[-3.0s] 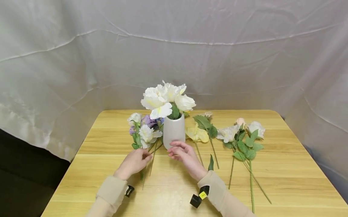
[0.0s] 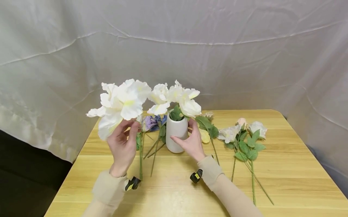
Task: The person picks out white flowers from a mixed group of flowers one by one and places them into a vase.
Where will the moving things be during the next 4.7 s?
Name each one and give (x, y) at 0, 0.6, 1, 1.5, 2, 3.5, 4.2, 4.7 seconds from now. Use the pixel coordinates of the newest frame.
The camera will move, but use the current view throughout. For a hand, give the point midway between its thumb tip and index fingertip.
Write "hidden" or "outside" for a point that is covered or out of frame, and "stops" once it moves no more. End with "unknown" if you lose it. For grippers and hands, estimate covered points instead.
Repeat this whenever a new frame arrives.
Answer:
white iris flower: (121, 106) (137, 85) (166, 86) (168, 92) (164, 93) (163, 105) (164, 106) (164, 108)
left hand: (138, 122) (155, 103) (170, 102) (171, 106) (170, 106) (170, 114) (168, 114) (169, 122)

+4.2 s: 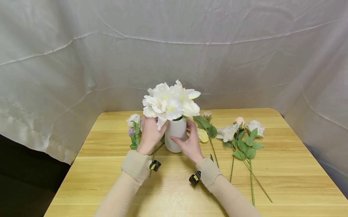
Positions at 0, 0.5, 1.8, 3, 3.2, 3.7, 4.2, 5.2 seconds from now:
white ceramic vase: (176, 134) (176, 134) (182, 131) stops
left hand: (166, 114) (168, 122) (146, 144) (144, 152) (142, 152) (135, 153) (138, 147) (137, 140)
right hand: (179, 128) (179, 128) (186, 125) (169, 145) (168, 145) (168, 147) (169, 148) (174, 149)

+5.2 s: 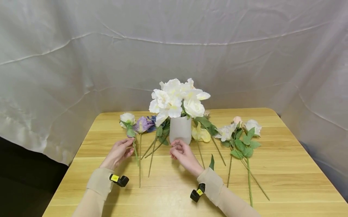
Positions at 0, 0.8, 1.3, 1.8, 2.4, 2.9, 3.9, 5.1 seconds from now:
white rose with leafy stem: (128, 122) (114, 112) (111, 102) (109, 90) (110, 73) (120, 66) (135, 46) (159, 59)
left hand: (136, 140) (131, 134) (130, 130) (130, 123) (137, 116) (148, 113) (168, 103) (174, 98)
right hand: (172, 148) (175, 147) (179, 144) (185, 139) (191, 129) (185, 127) stops

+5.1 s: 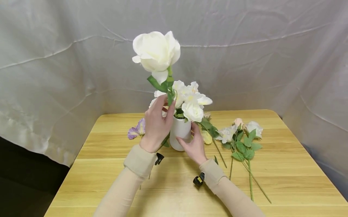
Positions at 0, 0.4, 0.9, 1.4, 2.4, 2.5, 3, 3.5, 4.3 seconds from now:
white rose with leafy stem: (159, 61) (161, 65) (167, 74) (168, 82) (164, 87) (166, 88) (171, 94) stops
left hand: (174, 100) (174, 102) (176, 106) (177, 111) (174, 107) (174, 108) (175, 114) (177, 114) (175, 117)

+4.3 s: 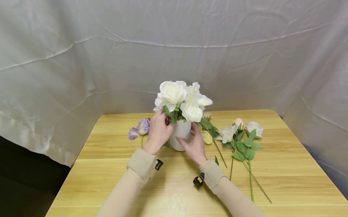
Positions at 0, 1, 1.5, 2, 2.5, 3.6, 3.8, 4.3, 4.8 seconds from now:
left hand: (175, 117) (168, 131) (173, 140) (198, 146) (217, 150) (219, 156) (219, 156) (218, 156) (215, 155)
right hand: (184, 129) (188, 130) (197, 136) (220, 141) (239, 149) (238, 166) (237, 161) (232, 152) (229, 151)

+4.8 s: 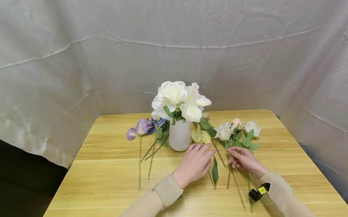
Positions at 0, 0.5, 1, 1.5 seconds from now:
white iris flower: (225, 132) (221, 130) (229, 117) (226, 99)
left hand: (214, 155) (211, 147) (203, 137) (186, 120)
right hand: (228, 151) (226, 150) (224, 140) (216, 125)

